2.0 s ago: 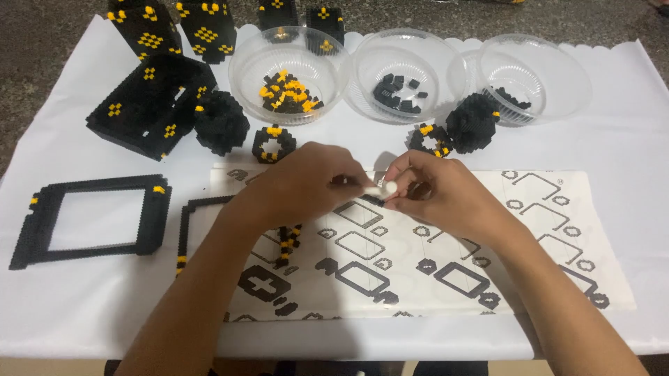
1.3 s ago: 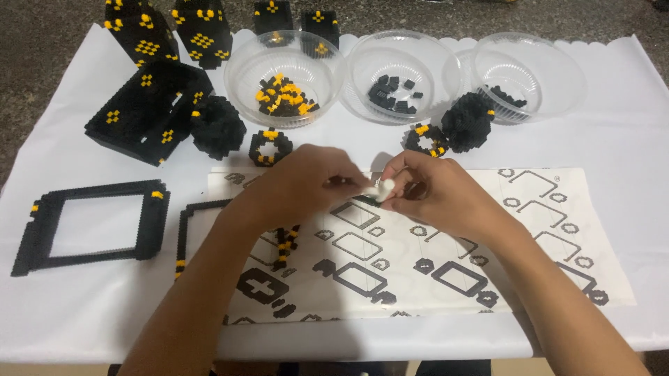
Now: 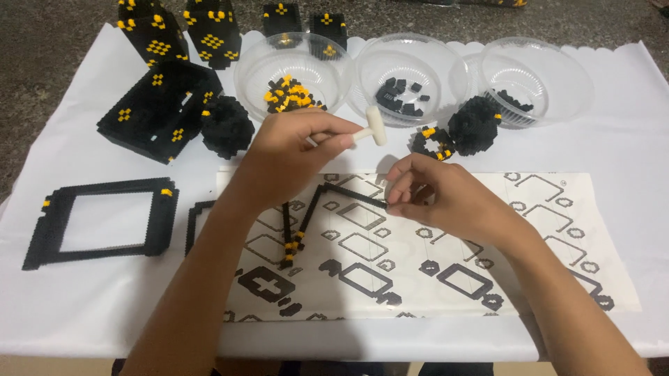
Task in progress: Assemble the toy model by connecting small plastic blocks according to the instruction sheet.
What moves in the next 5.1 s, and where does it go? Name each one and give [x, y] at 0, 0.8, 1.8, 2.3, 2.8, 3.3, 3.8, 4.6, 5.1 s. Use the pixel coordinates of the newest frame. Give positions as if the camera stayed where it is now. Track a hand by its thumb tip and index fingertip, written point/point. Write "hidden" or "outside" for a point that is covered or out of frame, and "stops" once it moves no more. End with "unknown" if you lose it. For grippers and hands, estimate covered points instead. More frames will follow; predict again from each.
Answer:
small white plastic mallet: [363, 133] hidden [361, 150] stops
L-shaped black block strip with yellow stripes: [337, 190] [375, 168] [386, 148] [384, 195] [385, 202] [390, 196] stops
clear plastic bowl of long black blocks: [522, 81] [522, 81] [522, 81] [522, 81] [522, 81] [522, 81] [513, 91] [525, 94] [522, 96]
left hand: [352, 134]/[362, 129] [363, 146]/[362, 154] [360, 149]/[363, 157] [372, 202]/[376, 193] [373, 206]/[370, 200] [383, 151]/[389, 140] [532, 86]/[542, 74] [493, 99]/[507, 98] [519, 82]/[526, 82]
right hand: [397, 215]/[385, 195] [437, 175]/[434, 140] [440, 159]/[442, 137] [416, 198]/[407, 185] [419, 204]/[403, 198] [526, 100]/[508, 114] [545, 93]/[539, 81] [566, 104]/[556, 81] [562, 103]/[553, 82]

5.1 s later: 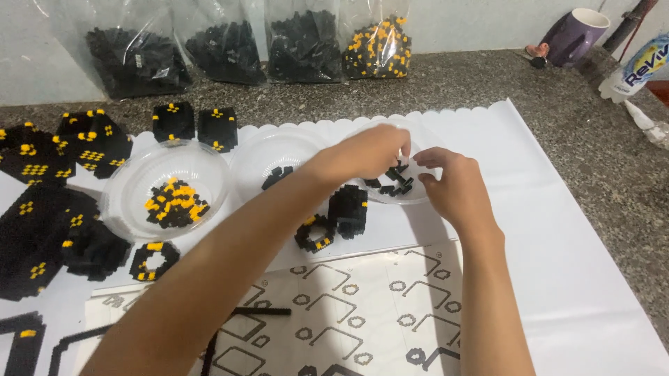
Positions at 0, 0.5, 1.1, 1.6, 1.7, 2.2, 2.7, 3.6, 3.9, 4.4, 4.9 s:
L-shaped black block strip with yellow stripes: [247, 311] [247, 311] [247, 311] [254, 312] [258, 312] [264, 288] [246, 289] [205, 362] [208, 361] [194, 366] [194, 364]
small black block: hidden hidden [260, 273] [291, 256] [293, 253] [296, 252] [292, 267] [285, 285] [283, 288] [281, 292] [279, 292]
left hand: [391, 159]/[399, 158] [272, 274]/[293, 261] [257, 281]/[256, 263] [279, 317]/[280, 267] [269, 325]/[273, 290] [261, 294]/[276, 278] [261, 289]/[269, 285] [259, 294]/[261, 280] [253, 297]/[258, 285] [246, 306]/[254, 289] [247, 308]/[253, 291]
right hand: [427, 178]/[418, 158] [402, 154]/[401, 150] [275, 278]/[275, 271] [296, 258]/[290, 261] [303, 252]/[292, 251] [306, 255]/[296, 244] [303, 268]/[291, 262] [303, 284]/[287, 273] [302, 286]/[285, 274] [299, 291]/[282, 276] [297, 292]/[282, 275]

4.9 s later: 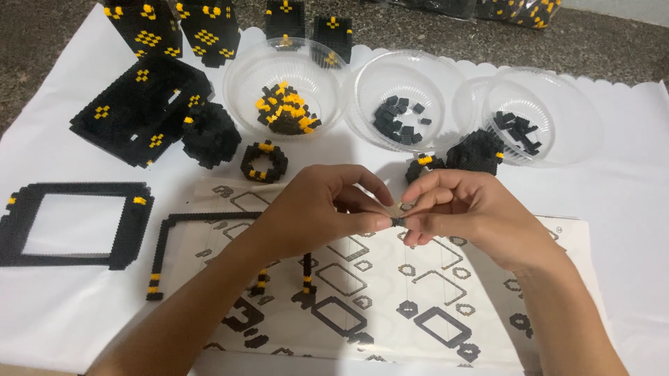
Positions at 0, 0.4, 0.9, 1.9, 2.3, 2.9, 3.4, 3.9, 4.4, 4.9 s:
small white plastic mallet: hidden hidden hidden hidden hidden hidden [339, 174] [365, 262] [386, 242] [384, 240]
L-shaped black block strip with yellow stripes: [307, 267] [306, 268] [303, 269] [309, 266] [375, 224] [335, 230] [338, 225] [341, 216] stops
left hand: [386, 224]/[388, 211] [385, 226]/[388, 211] [383, 225]/[388, 212] [385, 226]/[393, 211] [384, 232]/[392, 215] [345, 186]/[344, 182] [316, 178]/[318, 170] [349, 290]/[366, 272] [354, 285]/[357, 272] [353, 281]/[349, 271]
right hand: [420, 225]/[404, 205] [418, 226]/[403, 205] [418, 226]/[403, 206] [413, 226]/[404, 204] [413, 230]/[401, 213] [397, 245]/[389, 230] [404, 244]/[394, 233] [397, 245]/[412, 232] stops

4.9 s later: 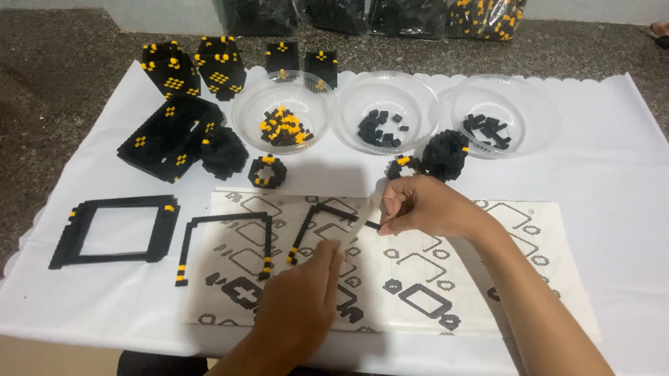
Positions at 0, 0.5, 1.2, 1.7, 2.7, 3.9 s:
small white plastic mallet: [361, 220] [342, 217] [322, 211] [303, 237] [260, 296] [334, 186]
L-shaped black block strip with yellow stripes: [330, 210] [328, 211] [339, 221] [331, 220] stops
left hand: [340, 260]/[340, 255] [324, 254]/[327, 251] [305, 251]/[305, 249] [288, 253]/[290, 247] [243, 323]/[254, 286] [309, 186]/[311, 182]

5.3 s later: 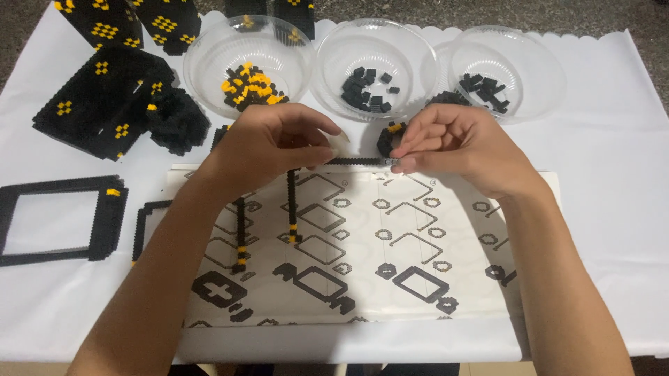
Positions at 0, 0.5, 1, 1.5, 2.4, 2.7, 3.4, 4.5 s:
L-shaped black block strip with yellow stripes: [340, 161] [334, 157] [312, 158] [340, 156] [346, 124] [355, 137] [325, 195] [331, 166]
clear plastic bowl of long black blocks: [494, 73] [494, 73] [494, 73] [494, 73] [494, 73] [488, 79] [494, 75] [477, 83]
left hand: [323, 158]/[338, 131] [328, 150]/[337, 130] [322, 139]/[338, 127] [326, 155]/[339, 135] [338, 127]/[359, 120] [347, 151]/[365, 127] [358, 160]/[372, 150] [362, 174]/[367, 168]
right hand: [406, 169]/[403, 145] [408, 165]/[409, 146] [410, 162]/[410, 146] [409, 160]/[407, 145] [530, 69]/[522, 62] [527, 93]/[492, 81] [518, 74]/[491, 55] [399, 168]/[387, 125]

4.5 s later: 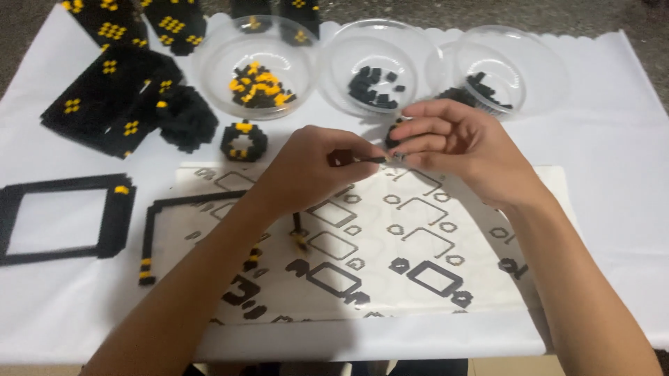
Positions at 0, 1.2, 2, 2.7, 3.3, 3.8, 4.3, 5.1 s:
L-shaped black block strip with yellow stripes: [345, 161] [340, 155] [339, 157] [338, 160] [336, 158] [333, 157] [364, 160] [362, 163]
small black block: [397, 158] [391, 156] [387, 160] [385, 161] [381, 158] [378, 158] [378, 159] [376, 163]
left hand: [377, 168]/[381, 162] [376, 166]/[387, 135] [374, 169]/[382, 142] [374, 169]/[380, 142] [372, 171]/[377, 140] [367, 167]/[376, 139] [365, 169]/[375, 139] [363, 172]/[373, 142]
right hand: [413, 162]/[400, 119] [404, 160]/[407, 123] [400, 164]/[403, 128] [396, 167]/[395, 130] [396, 164]/[399, 134] [394, 166]/[398, 134] [395, 167]/[398, 132] [390, 169]/[393, 134]

